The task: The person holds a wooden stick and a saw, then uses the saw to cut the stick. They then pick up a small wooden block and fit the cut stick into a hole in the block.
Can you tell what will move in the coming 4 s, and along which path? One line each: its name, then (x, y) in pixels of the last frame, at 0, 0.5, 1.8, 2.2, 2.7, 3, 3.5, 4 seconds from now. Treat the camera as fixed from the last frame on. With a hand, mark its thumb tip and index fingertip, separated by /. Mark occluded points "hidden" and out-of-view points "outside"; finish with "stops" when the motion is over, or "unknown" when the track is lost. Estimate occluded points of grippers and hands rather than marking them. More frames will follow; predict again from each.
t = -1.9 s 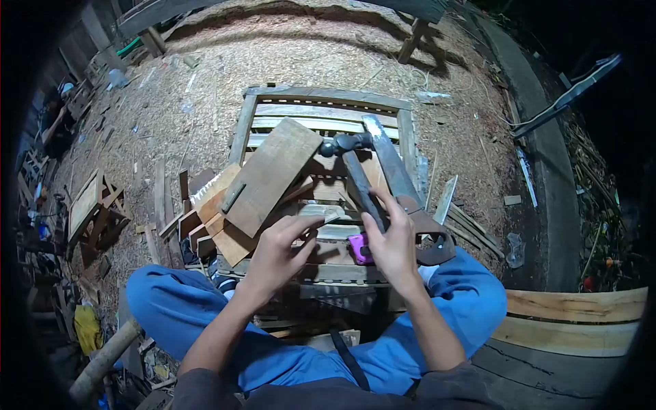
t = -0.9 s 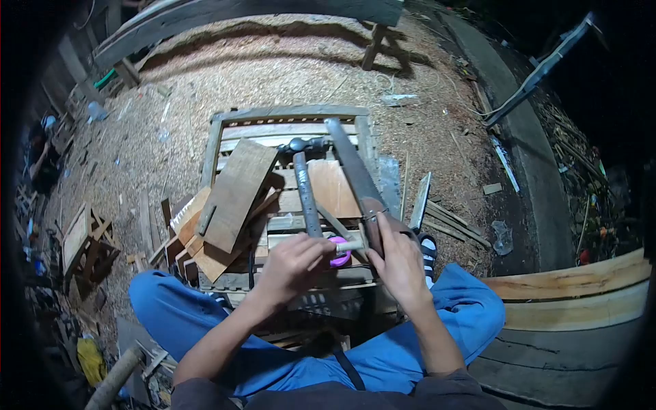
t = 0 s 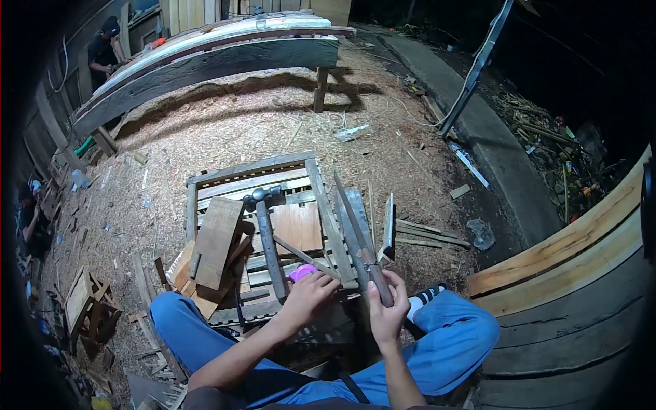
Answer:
hand saw with wooden handle: (361, 243) (372, 255) (365, 270) (368, 272) (366, 275) (369, 277) (368, 277) (370, 284)
short wooden stick: (342, 285) (351, 269) hidden hidden hidden hidden hidden hidden
left hand: (334, 295)/(336, 287) (344, 278)/(347, 269) (350, 284)/(351, 272) (353, 287)/(353, 271) (352, 279)/(352, 271) stops
right hand: (373, 284)/(383, 273) (378, 298)/(391, 289) (376, 313)/(386, 304) (381, 315)/(390, 306) (380, 318)/(390, 308) (382, 320)/(391, 311) (382, 318)/(391, 309) (381, 324)/(390, 316)

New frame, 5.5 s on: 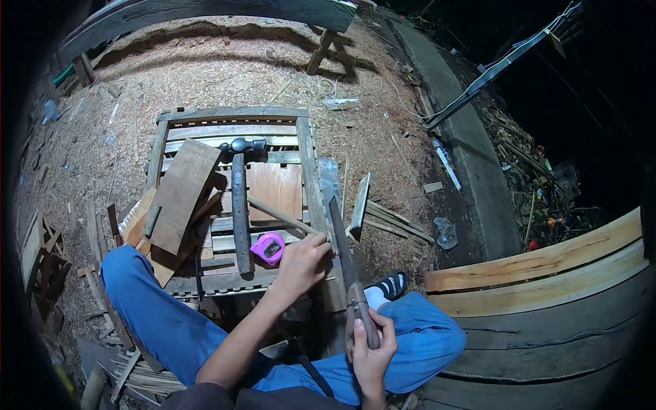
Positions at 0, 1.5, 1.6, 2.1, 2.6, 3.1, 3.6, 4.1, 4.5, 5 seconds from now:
hand saw with wooden handle: (351, 274) (351, 269) (351, 267) (352, 275) (352, 269) (353, 282) (351, 267) (351, 277) (352, 287) (351, 274)
right hand: (359, 320)/(370, 311) (361, 315)/(369, 303) (360, 316)/(368, 304) (360, 322)/(368, 310) (359, 317)/(364, 306) (362, 331)/(370, 319) (358, 310)/(370, 296) (360, 323)/(367, 312) (360, 335)/(366, 323) (359, 318)/(365, 306)

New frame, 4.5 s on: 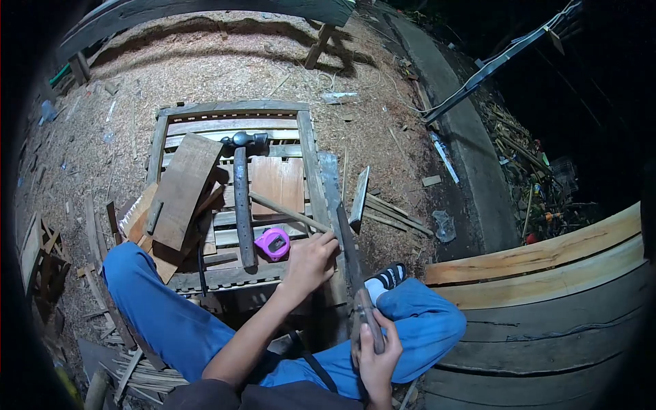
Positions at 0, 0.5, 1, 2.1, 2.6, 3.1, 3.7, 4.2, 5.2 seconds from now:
right hand: (364, 327)/(370, 315) (363, 310)/(369, 298) (366, 317)/(371, 305) (363, 319)/(370, 307) (363, 325)/(368, 314) (364, 327)/(369, 316) (363, 317)/(366, 307) (366, 328)/(366, 318) (364, 319)/(367, 307)

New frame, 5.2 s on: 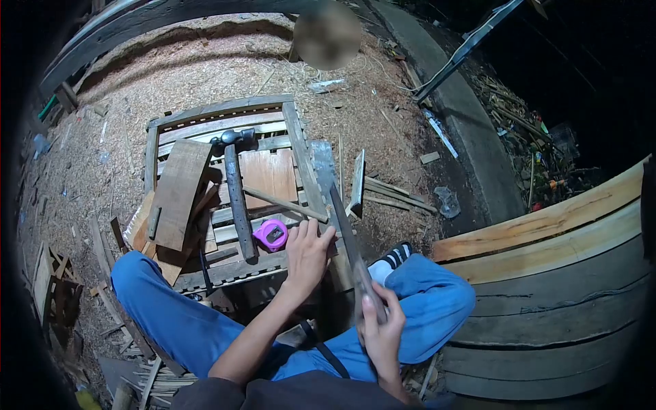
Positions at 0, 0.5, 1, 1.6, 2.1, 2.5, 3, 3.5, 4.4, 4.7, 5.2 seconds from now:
hand saw with wooden handle: (355, 256) (352, 248) (347, 226) (358, 255) (357, 260) (349, 233) (366, 262) (350, 231) (358, 257) (355, 237) (358, 256)
right hand: (367, 300)/(370, 288) (364, 293)/(367, 282) (358, 258)/(360, 249) (378, 299)/(379, 287) (369, 305)/(376, 289) (363, 268)/(369, 255) (386, 310)/(386, 297) (357, 279)/(366, 264) (372, 304)/(375, 290) (372, 270)/(375, 257) (371, 306)/(375, 292)

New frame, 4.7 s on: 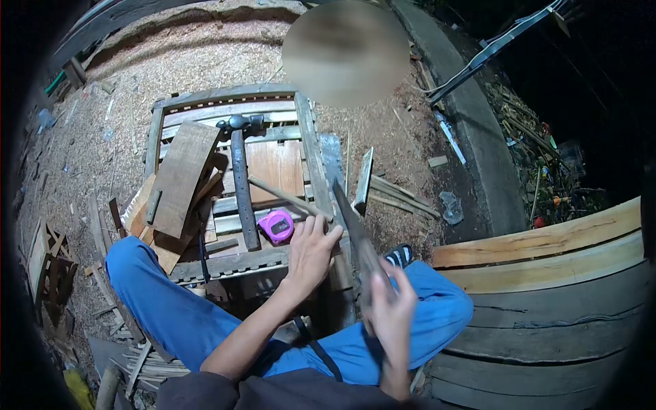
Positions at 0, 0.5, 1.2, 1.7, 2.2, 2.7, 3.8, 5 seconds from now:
hand saw with wooden handle: (361, 241) (361, 259) (354, 228) (361, 250) (364, 250) (360, 242) (358, 233) (399, 203)
left hand: (329, 256)/(339, 231) (329, 251)/(337, 229) (332, 252)/(338, 230) (330, 253)/(336, 231) (330, 256)/(338, 232) (330, 256)/(338, 233) (331, 256)/(337, 233) (322, 220)/(337, 204)
right hand: (376, 276)/(379, 263) (370, 311)/(375, 297) (358, 281)/(365, 266) (372, 301)/(377, 284) (385, 295)/(385, 280) (371, 286)/(371, 273) (369, 283)/(372, 268) (369, 229)/(378, 212)

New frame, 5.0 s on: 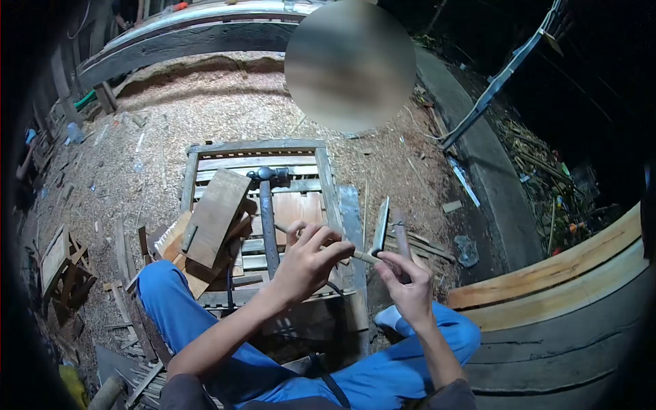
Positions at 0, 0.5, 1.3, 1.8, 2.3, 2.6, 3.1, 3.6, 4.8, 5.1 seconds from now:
hand saw with wooden handle: (403, 244) (370, 217) (355, 257) (415, 267) (375, 274) (371, 276) (366, 275) (367, 276) (368, 279) (369, 290)
short wooden stick: (355, 253) (340, 248) (343, 239) (359, 271) (366, 275) (364, 276) (373, 272) (377, 274) (376, 272) (374, 266)
left hand: (338, 259)/(350, 245) (319, 250)/(312, 228) (335, 274)/(333, 258) (333, 287)/(338, 273) (348, 281)/(347, 275) (340, 283)/(342, 273) (342, 284)/(348, 272) (348, 286)/(354, 270) stops
right hand: (377, 267)/(385, 252) (358, 261)/(363, 254) (336, 285)/(342, 281) (396, 300)/(400, 301) (364, 316)/(370, 313) (363, 320)/(378, 310) (368, 318)/(377, 307) (373, 320)/(379, 308) (379, 319)/(383, 309) (377, 331)/(384, 320)

